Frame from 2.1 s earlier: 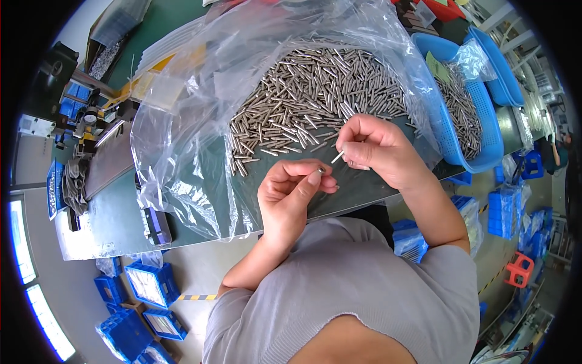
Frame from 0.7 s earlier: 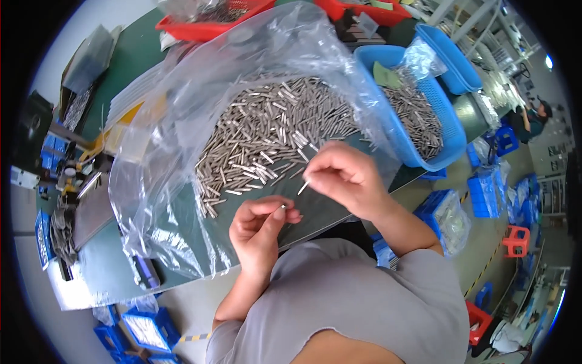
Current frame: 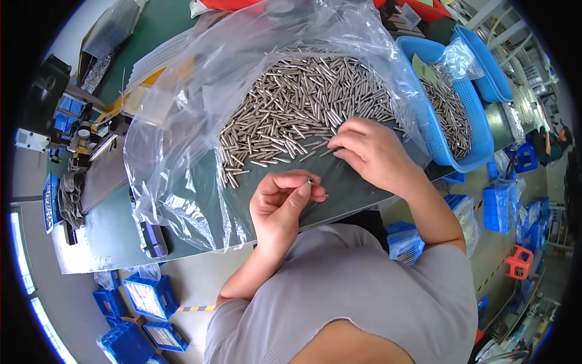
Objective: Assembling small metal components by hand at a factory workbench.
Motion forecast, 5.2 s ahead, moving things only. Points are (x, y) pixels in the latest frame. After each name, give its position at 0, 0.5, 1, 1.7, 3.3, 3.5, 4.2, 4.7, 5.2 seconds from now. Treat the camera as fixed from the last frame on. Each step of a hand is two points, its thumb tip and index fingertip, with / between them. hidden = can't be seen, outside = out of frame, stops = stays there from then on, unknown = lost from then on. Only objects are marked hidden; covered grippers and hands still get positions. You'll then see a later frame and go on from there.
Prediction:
steel pin: (328, 152) (321, 174) hidden hidden hidden hidden hidden hidden hidden
steel pin: hidden hidden hidden hidden (322, 145) (325, 146) (324, 175) hidden hidden
right hand: (340, 154)/(339, 146) (333, 164)/(337, 162) (321, 178)/(323, 172) (323, 154)/(321, 148) (338, 143)/(337, 139) (340, 147)/(338, 141) (329, 165)/(338, 161) (313, 176)/(321, 171) (326, 146)/(325, 137)

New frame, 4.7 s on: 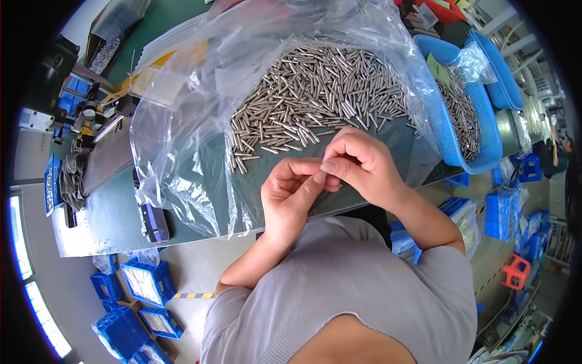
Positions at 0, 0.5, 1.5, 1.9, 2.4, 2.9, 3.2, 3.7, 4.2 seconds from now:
steel pin: (326, 133) (325, 134) (328, 167) (332, 168) hidden hidden hidden hidden hidden
right hand: (325, 166)/(334, 161) (339, 137)/(339, 128) (335, 163)/(335, 158) (343, 163)/(346, 160) (462, 98)/(466, 84) (342, 138)/(348, 129) (344, 141)/(350, 138) (342, 156)/(342, 154) (343, 156)/(341, 153)

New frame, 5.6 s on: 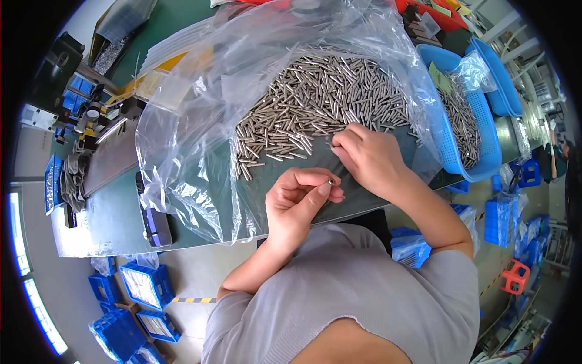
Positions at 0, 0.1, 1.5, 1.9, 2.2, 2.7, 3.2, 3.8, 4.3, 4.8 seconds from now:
steel pin: hidden (345, 148) (366, 140) hidden hidden hidden hidden hidden hidden hidden
steel pin: hidden (332, 144) (332, 144) (336, 156) (340, 166) (329, 174) (363, 131) hidden hidden hidden
right hand: (340, 153)/(342, 145) (346, 153)/(350, 146) (373, 113)/(364, 124) (338, 151)/(335, 146) (349, 156)/(347, 153) (334, 176)/(335, 174) (365, 120)/(361, 122) (345, 151)/(350, 143) (344, 161)/(343, 160) (337, 167)/(338, 166)

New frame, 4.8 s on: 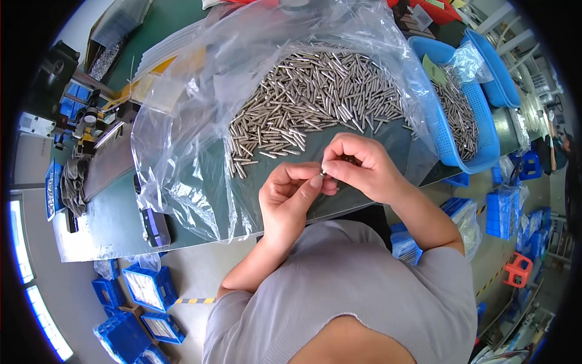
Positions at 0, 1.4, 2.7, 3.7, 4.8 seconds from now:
right hand: (330, 163)/(330, 162) (335, 158)/(340, 158) (351, 134)/(354, 126) (331, 161)/(329, 160) (347, 129)/(344, 121)

